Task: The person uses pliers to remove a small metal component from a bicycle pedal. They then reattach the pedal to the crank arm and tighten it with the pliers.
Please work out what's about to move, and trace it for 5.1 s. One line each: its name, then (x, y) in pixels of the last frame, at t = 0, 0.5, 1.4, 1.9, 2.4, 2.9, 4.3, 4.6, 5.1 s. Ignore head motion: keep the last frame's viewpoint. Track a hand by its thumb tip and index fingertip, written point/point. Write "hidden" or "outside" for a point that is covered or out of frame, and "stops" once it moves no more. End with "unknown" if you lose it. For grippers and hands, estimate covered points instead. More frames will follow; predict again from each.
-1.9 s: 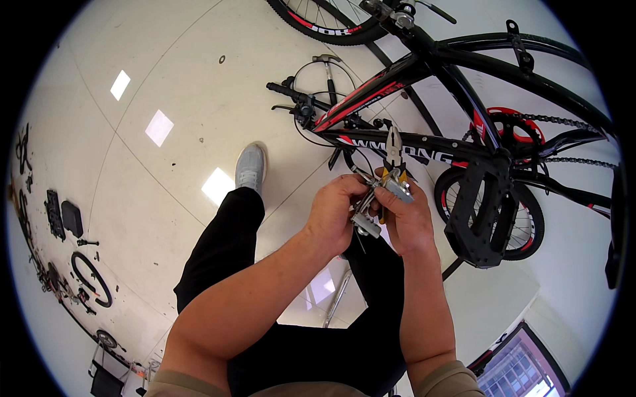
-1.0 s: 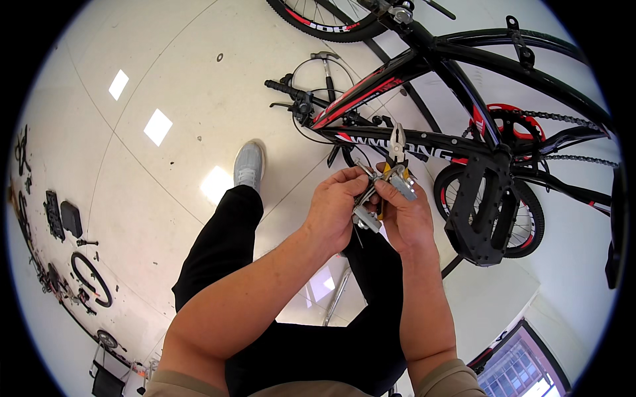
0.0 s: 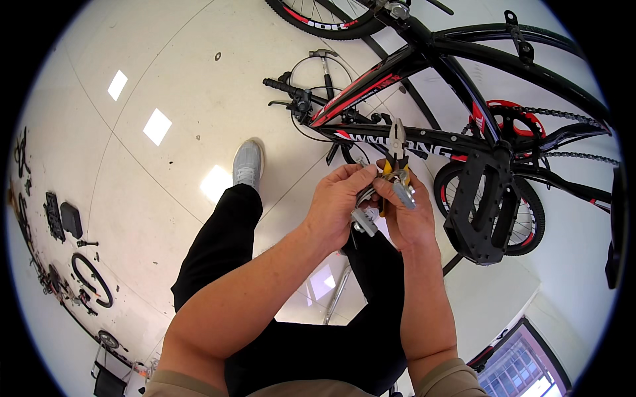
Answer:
yellow-handled pliers: (396, 156) (398, 157) (396, 156) (402, 156) (402, 156) (407, 153) stops
left hand: (370, 168)/(372, 171) (370, 168)/(369, 170) (372, 174)/(367, 182) (361, 170)/(366, 179) (360, 159)/(357, 171) (357, 161)/(358, 167) (363, 200)/(366, 169) (368, 197)/(369, 165) (367, 171)/(367, 170)
right hand: (378, 181)/(380, 164) (375, 183)/(380, 164) (370, 187)/(382, 162) (375, 188)/(387, 161) (377, 189)/(388, 162) (379, 188)/(391, 161) (384, 191)/(392, 162) stops

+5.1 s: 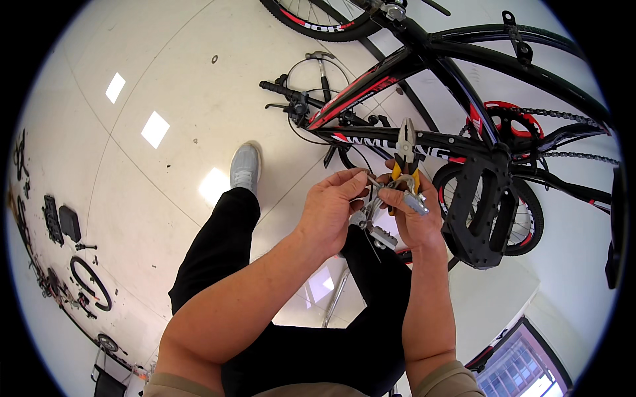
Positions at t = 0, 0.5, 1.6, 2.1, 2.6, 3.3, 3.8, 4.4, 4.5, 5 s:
yellow-handled pliers: (406, 158) (407, 158) (403, 158) (382, 158) (378, 152) (378, 154) stops
silver brake caliper: (386, 202) (386, 204) (384, 203) (366, 202) (358, 198) (355, 197) (354, 198) stops
left hand: (363, 174)/(364, 173) (365, 180)/(366, 173) (354, 171)/(363, 173) (355, 165)/(352, 172) (349, 160)/(344, 174) (347, 163)/(342, 173) (345, 169)/(344, 171) stops
right hand: (382, 195)/(390, 164) (382, 195)/(391, 163) (379, 194)/(388, 166) (363, 190)/(372, 167) (360, 185)/(367, 165) (359, 187)/(366, 166) (356, 186)/(363, 164) (362, 181)/(362, 170) stops

